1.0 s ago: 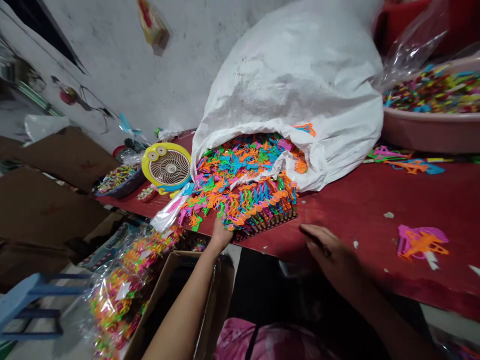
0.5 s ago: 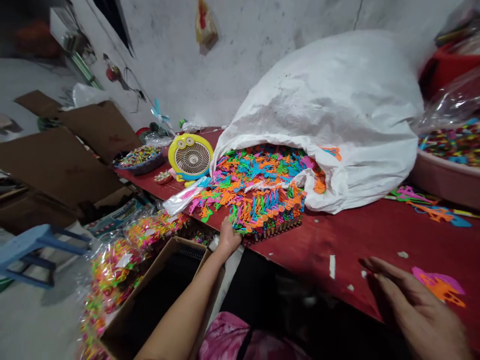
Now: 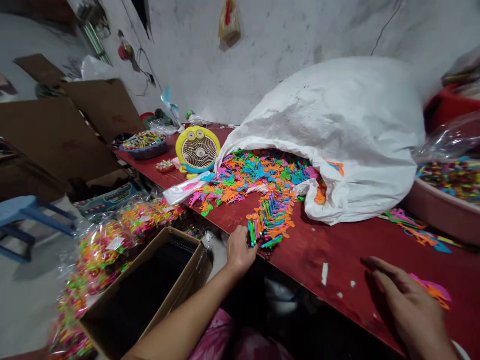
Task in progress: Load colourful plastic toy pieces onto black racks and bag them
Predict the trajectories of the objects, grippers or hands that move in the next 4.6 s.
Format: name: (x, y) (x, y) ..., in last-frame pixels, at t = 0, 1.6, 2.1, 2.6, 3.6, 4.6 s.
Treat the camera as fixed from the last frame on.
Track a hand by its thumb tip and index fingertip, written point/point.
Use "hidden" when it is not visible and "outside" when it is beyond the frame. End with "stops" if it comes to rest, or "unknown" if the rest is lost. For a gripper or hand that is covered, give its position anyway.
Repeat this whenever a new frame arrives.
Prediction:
black rack loaded with colourful toy pieces: (271, 219) (287, 215) (283, 216) (283, 216) (283, 216) (277, 213)
small bunch of blue, green and orange toy pieces: hidden outside (314, 246) (319, 252) (289, 259) hidden
left hand: (254, 242)/(253, 237) (270, 240)/(267, 241) (260, 252)/(264, 247) (259, 258)/(265, 251) (241, 253)/(246, 247) (269, 243)/(264, 244)
right hand: (375, 271)/(369, 260) (446, 297)/(446, 295) (305, 250)/(302, 245) (304, 251)/(300, 245) (282, 261)/(277, 248) (273, 246)/(274, 252)

